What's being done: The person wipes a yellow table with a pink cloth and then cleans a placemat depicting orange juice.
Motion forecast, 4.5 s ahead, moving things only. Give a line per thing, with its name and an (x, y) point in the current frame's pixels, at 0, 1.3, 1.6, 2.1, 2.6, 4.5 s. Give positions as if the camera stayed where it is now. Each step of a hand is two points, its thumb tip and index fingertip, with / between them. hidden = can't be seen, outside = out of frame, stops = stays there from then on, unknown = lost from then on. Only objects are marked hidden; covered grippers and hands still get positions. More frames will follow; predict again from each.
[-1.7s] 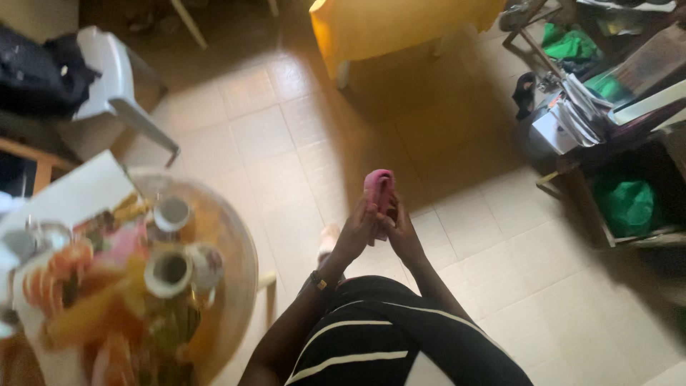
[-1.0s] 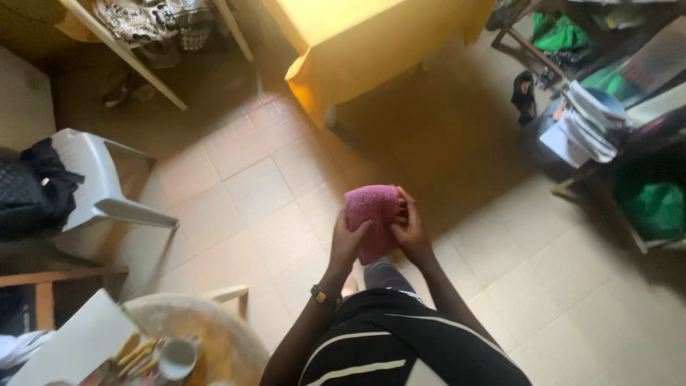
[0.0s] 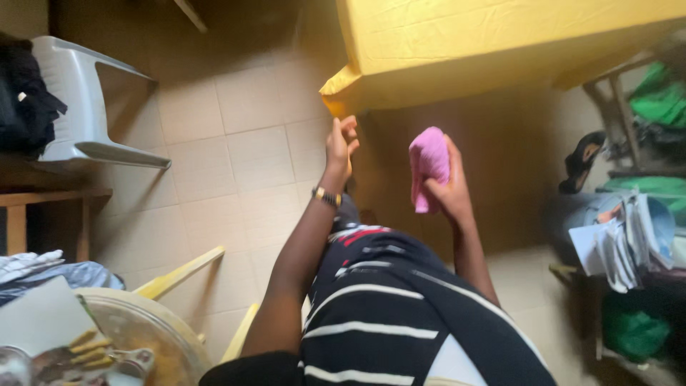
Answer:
pink cloth: (429, 163) (396, 95) (400, 99) (428, 69) (435, 51) outside
left hand: (335, 122)/(353, 120) (335, 94)/(345, 106) (356, 96)/(356, 99) (355, 89)/(353, 87) (353, 83)/(347, 84) (419, 48)/(413, 38)
right hand: (430, 182)/(442, 139) (394, 104)/(403, 76) (397, 109)/(407, 80) (417, 76)/(449, 51) (435, 64)/(444, 51) outside

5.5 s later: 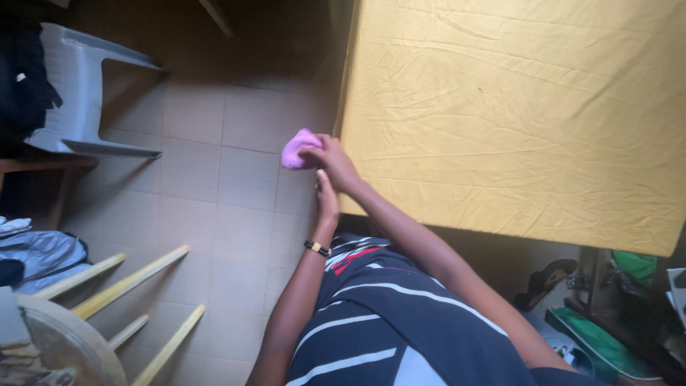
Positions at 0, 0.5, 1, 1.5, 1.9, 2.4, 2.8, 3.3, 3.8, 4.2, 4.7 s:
pink cloth: (301, 150) (373, 105) (417, 110) (445, 104) (313, 121) (288, 161) (472, 126) (401, 126) (326, 181) (546, 249) (406, 166)
left hand: (320, 172)/(323, 170) (323, 168)/(332, 166) (328, 165)/(338, 161) (307, 176)/(323, 171) (308, 174)/(322, 172) (300, 178)/(301, 178) (314, 176)/(317, 171) (306, 175)/(310, 167) (314, 181)/(294, 175) (396, 206)/(391, 191) (400, 182)/(375, 169)
right hand: (316, 145)/(315, 138) (365, 123)/(370, 103) (384, 122)/(396, 105) (423, 115)/(440, 101) (333, 140)/(325, 117) (311, 175)/(296, 159) (446, 135)/(459, 113) (407, 153)/(408, 126) (340, 214)/(329, 188) (541, 258)/(561, 243) (403, 196)/(405, 179)

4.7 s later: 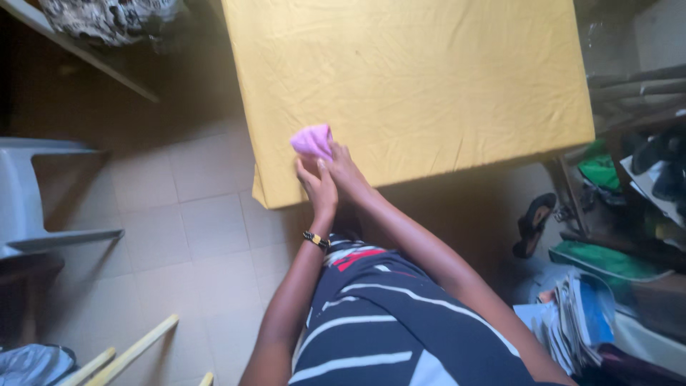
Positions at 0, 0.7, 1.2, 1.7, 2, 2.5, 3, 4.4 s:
pink cloth: (313, 142) (339, 123) (355, 107) (369, 84) (425, 48) (435, 53) (461, 80) (578, 14)
left hand: (322, 162)/(297, 159) (339, 132)/(317, 129) (345, 135)/(327, 134) (357, 155)/(342, 134) (349, 152)/(336, 125) (349, 153)/(311, 129) (358, 129)/(347, 104) (458, 120)/(456, 100)
right hand: (322, 171)/(317, 154) (350, 139)/(343, 123) (358, 128)/(364, 104) (373, 100)/(372, 91) (419, 81)/(416, 51) (421, 59)/(421, 43) (464, 81)/(459, 85) (571, 13)/(589, 9)

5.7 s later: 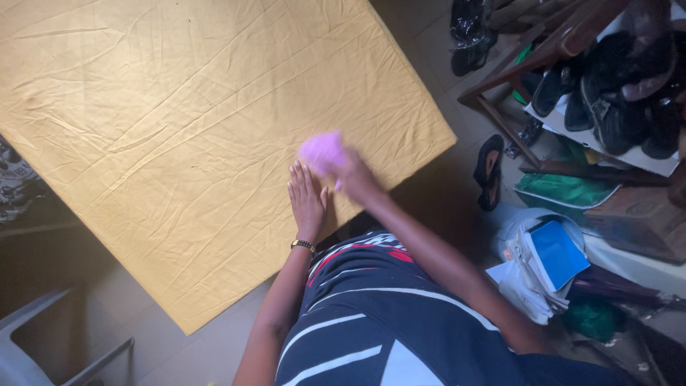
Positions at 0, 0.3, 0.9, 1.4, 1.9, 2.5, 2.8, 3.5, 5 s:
pink cloth: (322, 153) (481, 109) (507, 138) (342, 161) (293, 214) (269, 249) (268, 237) (200, 288) (154, 216)
left hand: (327, 188)/(304, 165) (323, 194)/(302, 172) (321, 198)/(308, 174) (265, 224)/(254, 207) (252, 262)/(238, 246) (247, 301)/(227, 295) (253, 325)/(233, 319) (194, 356)/(182, 343) (79, 264)/(71, 246)
right hand: (331, 174)/(330, 154) (443, 112)/(455, 99) (472, 130)/(489, 124) (349, 177)/(355, 154) (313, 232)/(306, 203) (293, 263)/(285, 230) (284, 248)/(272, 230) (224, 295)/(209, 280) (156, 236)/(153, 219)

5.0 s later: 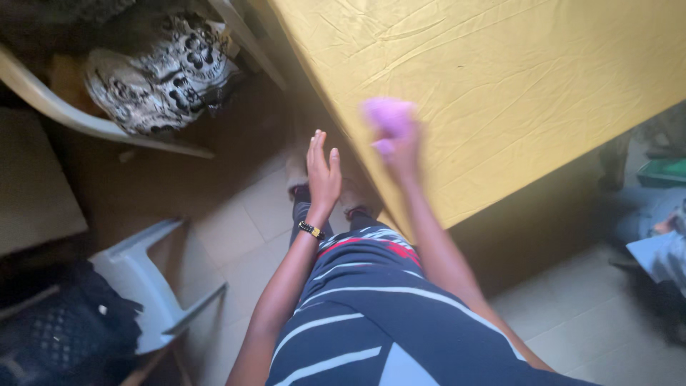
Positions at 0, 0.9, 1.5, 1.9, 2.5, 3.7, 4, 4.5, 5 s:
pink cloth: (388, 119) (484, 150) (523, 127) (490, 76) (499, 32) (485, 4) outside outside outside
left hand: (333, 151)/(322, 134) (327, 83)/(328, 65) (355, 42)/(353, 25) (373, 40)/(372, 25) (344, 13)/outside outside outside outside outside
right hand: (378, 143)/(389, 121) (458, 146)/(483, 143) (510, 121)/(530, 120) (478, 87)/(500, 81) (482, 47)/(505, 33) (466, 21)/(491, 6) outside outside outside

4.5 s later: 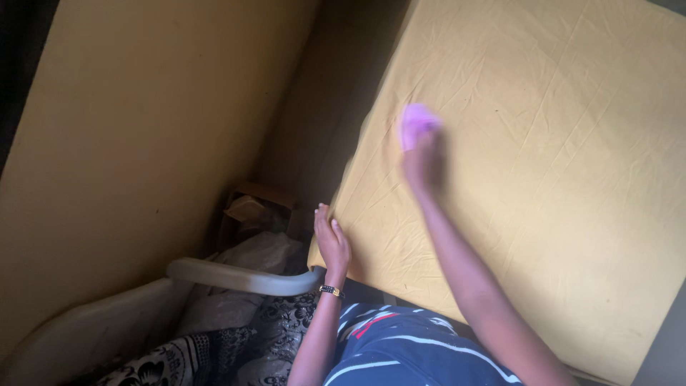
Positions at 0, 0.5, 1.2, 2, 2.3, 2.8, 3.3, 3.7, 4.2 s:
pink cloth: (418, 124) (464, 134) (425, 189) (296, 288) (346, 274) (360, 305) (390, 306) (471, 249) (370, 275)
left hand: (333, 221)/(322, 206) (325, 237)/(306, 221) (319, 264)/(302, 250) (298, 299)/(270, 298) (313, 306)/(286, 305) (342, 324)/(315, 322) (386, 310)/(369, 297) (420, 307)/(418, 290) (371, 303)/(364, 291)
right hand: (414, 149)/(426, 129) (434, 155)/(447, 137) (412, 208)/(416, 189) (313, 295)/(304, 279) (361, 278)/(349, 264) (379, 297)/(370, 282) (403, 324)/(396, 296) (474, 262)/(486, 239) (398, 265)/(396, 250)

